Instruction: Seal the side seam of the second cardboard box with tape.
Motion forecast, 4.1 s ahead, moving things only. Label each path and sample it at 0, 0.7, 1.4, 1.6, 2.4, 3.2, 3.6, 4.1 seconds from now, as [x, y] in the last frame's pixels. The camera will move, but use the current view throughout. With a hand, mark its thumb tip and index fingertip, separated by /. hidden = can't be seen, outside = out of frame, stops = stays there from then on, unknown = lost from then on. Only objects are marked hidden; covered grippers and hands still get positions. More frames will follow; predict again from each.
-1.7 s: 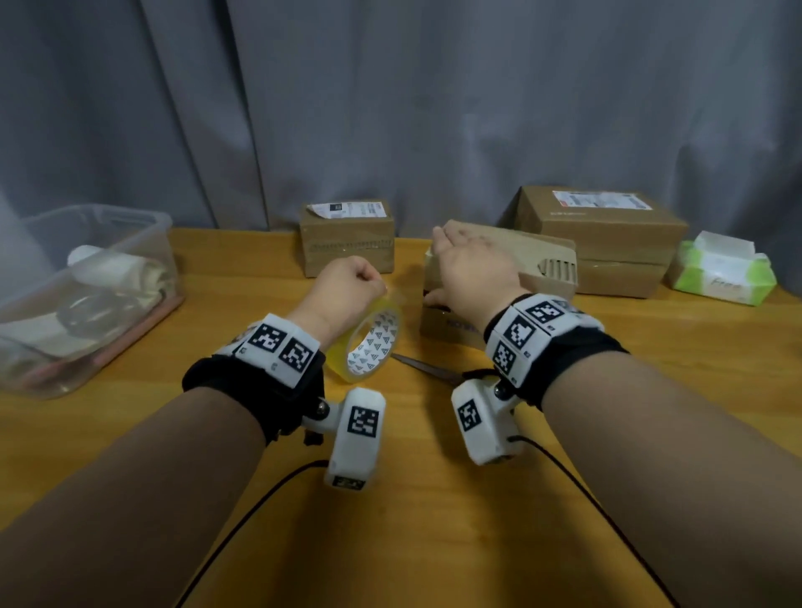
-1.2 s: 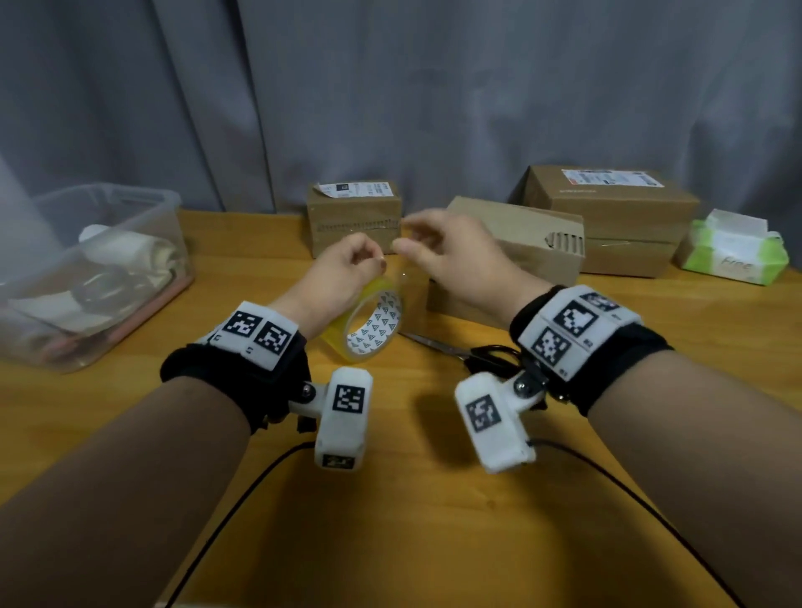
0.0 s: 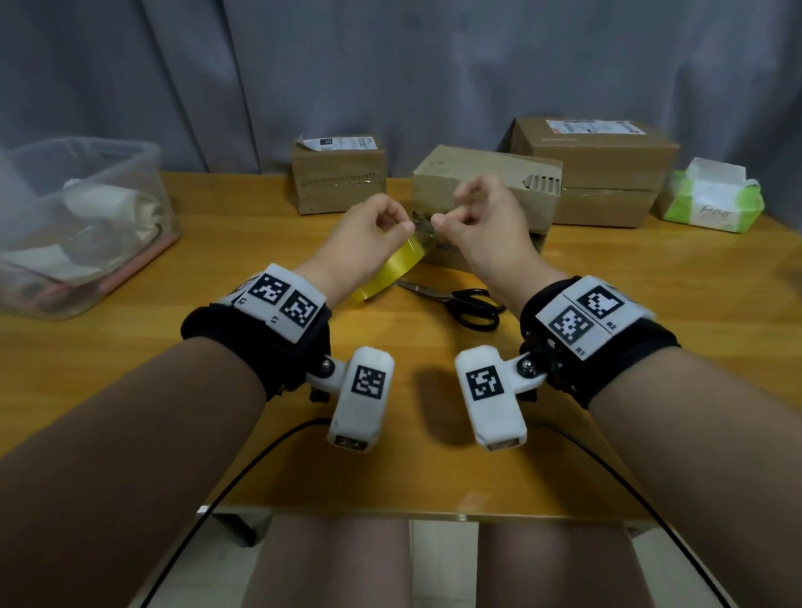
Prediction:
roll of yellowish clear tape: [388, 266] [393, 269] [286, 264] [321, 237] [321, 237] [321, 237] [321, 237] hidden
light cardboard box with black print: [486, 207] [486, 207] [479, 211] [478, 213] [490, 217] [466, 223] [464, 222] [460, 221]
left hand: [411, 222]/[407, 221] [413, 225]/[411, 224] [357, 279]/[349, 241] [403, 233]/[386, 192] [508, 217]/[477, 173] [447, 174]/[430, 189] [443, 164]/[440, 169] [501, 198]/[436, 171]
right hand: [433, 215]/[449, 196] [419, 224]/[417, 230] [503, 192]/[516, 156] [517, 211]/[538, 171] [486, 223]/[502, 193] [450, 214]/[470, 175] [434, 181]/[460, 169] [483, 165]/[466, 161]

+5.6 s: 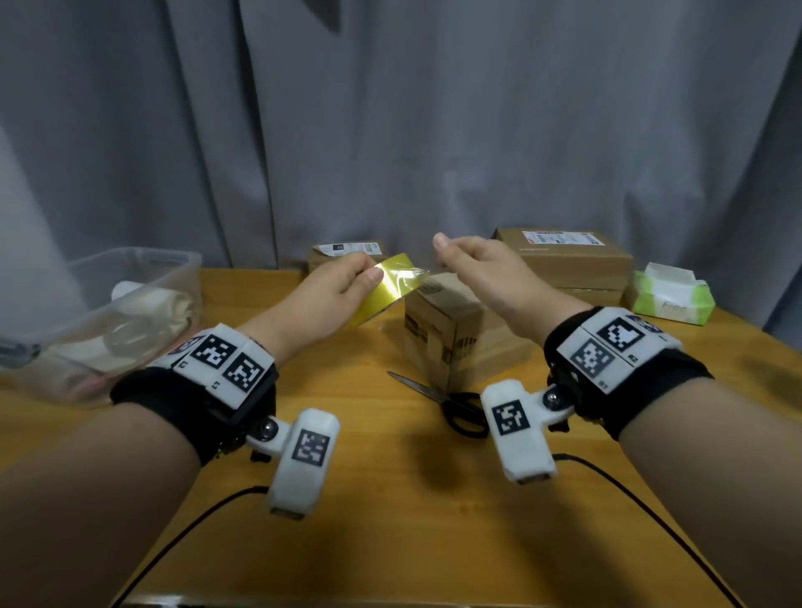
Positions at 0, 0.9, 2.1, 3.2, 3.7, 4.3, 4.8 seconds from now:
roll of yellowish clear tape: [383, 287] [377, 279] [381, 308] [402, 308] [396, 314] [392, 325] [390, 332]
light cardboard box with black print: [464, 330] [464, 330] [464, 330] [486, 313] stops
left hand: [380, 265]/[374, 286] [375, 228]/[379, 271] [401, 268]/[400, 279] [424, 279]/[409, 268] [420, 299]/[413, 285] [421, 329]/[412, 303] [416, 321]/[405, 307]
right hand: [436, 239]/[432, 248] [414, 251]/[430, 257] [452, 262]/[463, 271] [428, 265]/[431, 265] [425, 279]/[427, 266] [431, 281]/[445, 259] [424, 277]/[441, 260]

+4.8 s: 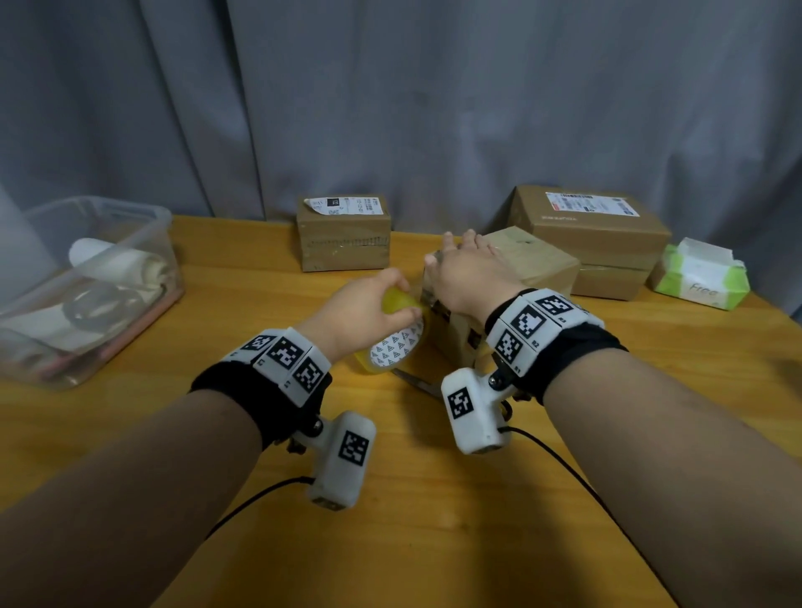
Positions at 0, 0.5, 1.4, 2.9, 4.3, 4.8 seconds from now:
roll of yellowish clear tape: [391, 332] [402, 335] [402, 345] [406, 346] stops
light cardboard box with black print: [501, 291] [498, 296] [498, 296] [488, 290] [480, 290] [480, 290]
black-handled scissors: [435, 390] [435, 390] [520, 360] [450, 259] [523, 360] [484, 346]
left hand: [421, 309]/[409, 289] [436, 310]/[419, 283] [438, 314]/[414, 285] [428, 298]/[423, 313] [426, 305]/[426, 314] [424, 305]/[425, 315]
right hand: [432, 252]/[452, 231] [463, 305]/[464, 312] [537, 377]/[535, 361] [448, 285]/[464, 256] [490, 365]/[516, 391] [440, 339]/[468, 367]

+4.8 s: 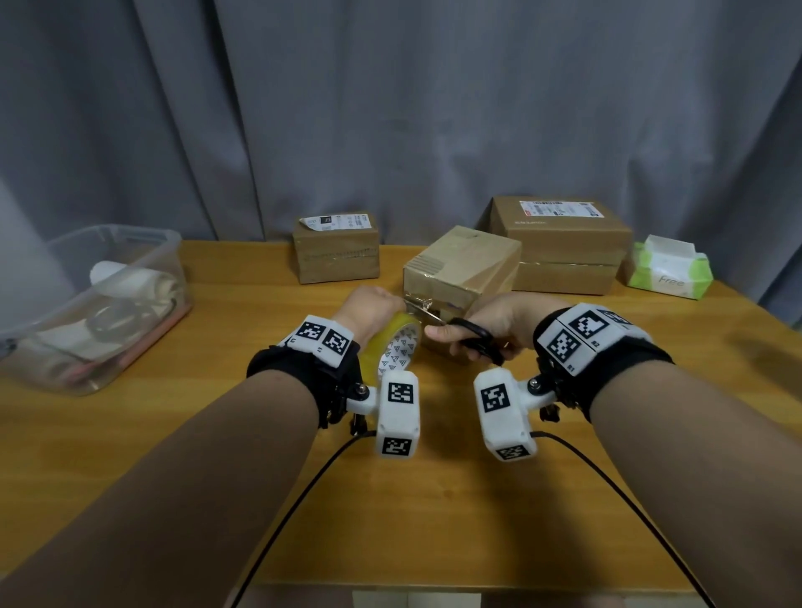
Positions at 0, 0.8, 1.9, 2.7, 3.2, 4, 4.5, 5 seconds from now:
roll of yellowish clear tape: [392, 346] [362, 356] [352, 342] [375, 276] [349, 285] [362, 301] [379, 311] [415, 316]
light cardboard box with black print: [461, 283] [461, 283] [449, 290] [450, 303] [450, 303] [450, 303] [456, 298] [470, 291]
black-handled scissors: [456, 330] [454, 370] [439, 379] stops
left hand: [408, 303]/[409, 311] [361, 304]/[363, 314] [367, 286]/[370, 294] [405, 235]/[403, 225] [387, 279]/[387, 249] [399, 289]/[409, 271] [417, 294]/[426, 273] [435, 298]/[426, 268]
right hand: [422, 329]/[449, 356] [452, 393]/[462, 355] [427, 276]/[422, 248] [394, 235]/[410, 248] [447, 228]/[464, 239] [475, 262]/[484, 273] [427, 286]/[426, 266] [438, 269]/[445, 249]

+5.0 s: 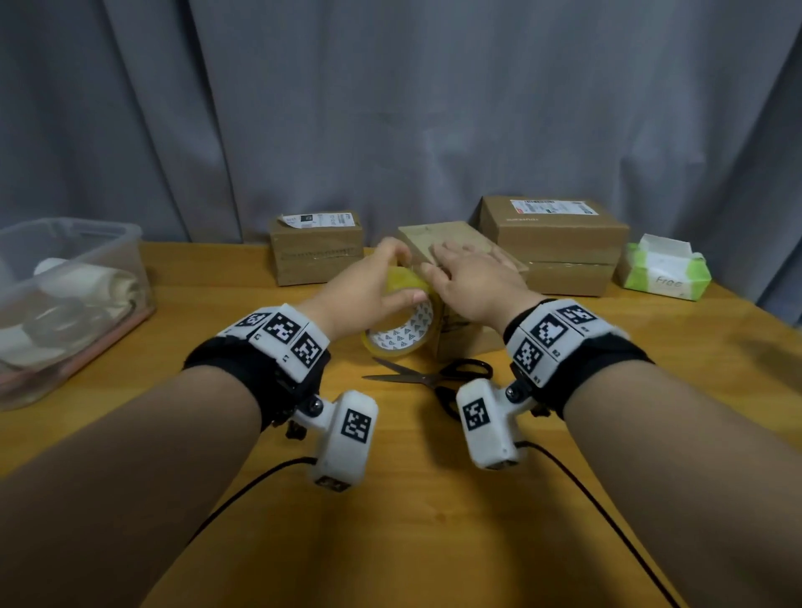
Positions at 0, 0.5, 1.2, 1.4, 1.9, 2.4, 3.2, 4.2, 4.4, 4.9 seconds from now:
roll of yellowish clear tape: [401, 315] [379, 321] [390, 335] [385, 332] [366, 334] [379, 334] [382, 338] [373, 349] stops
black-handled scissors: [434, 380] [434, 380] [434, 380] [434, 380] [434, 380] [434, 380] [444, 394] [455, 371] [444, 363] [439, 354]
left hand: [423, 294]/[413, 262] [411, 304]/[406, 278] [428, 310]/[428, 298] [412, 305]/[412, 285] [405, 316]/[401, 296] [413, 318]/[410, 295] [417, 315]/[407, 294] [399, 298]/[395, 308] [400, 299]/[392, 322] [404, 308]/[399, 315]
right hand: [426, 263]/[433, 244] [432, 262]/[434, 240] [430, 273]/[434, 239] [427, 277]/[433, 238] [425, 274]/[433, 239] [425, 283]/[435, 244] [456, 405]/[449, 378] [434, 359]/[443, 395] [418, 342]/[428, 382] [416, 347]/[426, 364]

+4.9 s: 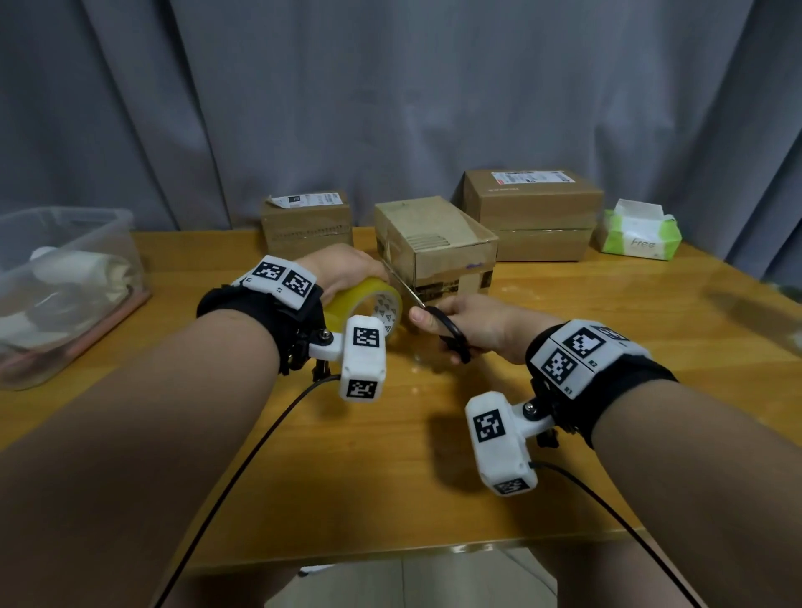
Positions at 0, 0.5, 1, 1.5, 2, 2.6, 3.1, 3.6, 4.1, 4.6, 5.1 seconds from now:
roll of yellowish clear tape: [366, 311] [357, 316] [348, 323] [353, 313] [355, 320] [364, 301] [358, 310] [366, 314] [378, 308] [298, 308] [281, 299]
black-handled scissors: [429, 311] [448, 310] [434, 342] stops
left hand: [394, 274]/[389, 282] [384, 275]/[380, 282] [363, 267]/[366, 274] [369, 260]/[373, 265] [369, 261]/[373, 265] [387, 273]/[380, 267] [374, 264]/[375, 269] [384, 269]/[379, 271] [393, 279]/[386, 278] [326, 289]/[323, 254] [374, 265]/[359, 246]
right hand: [407, 306]/[418, 325] [426, 321]/[447, 327] [442, 276]/[450, 285] [414, 257]/[428, 219] [375, 254]/[379, 247] [387, 262]/[395, 274] [391, 265]/[391, 268] [392, 274]/[386, 264] [395, 278]/[397, 285] [457, 229]/[498, 205] [429, 267]/[476, 211]

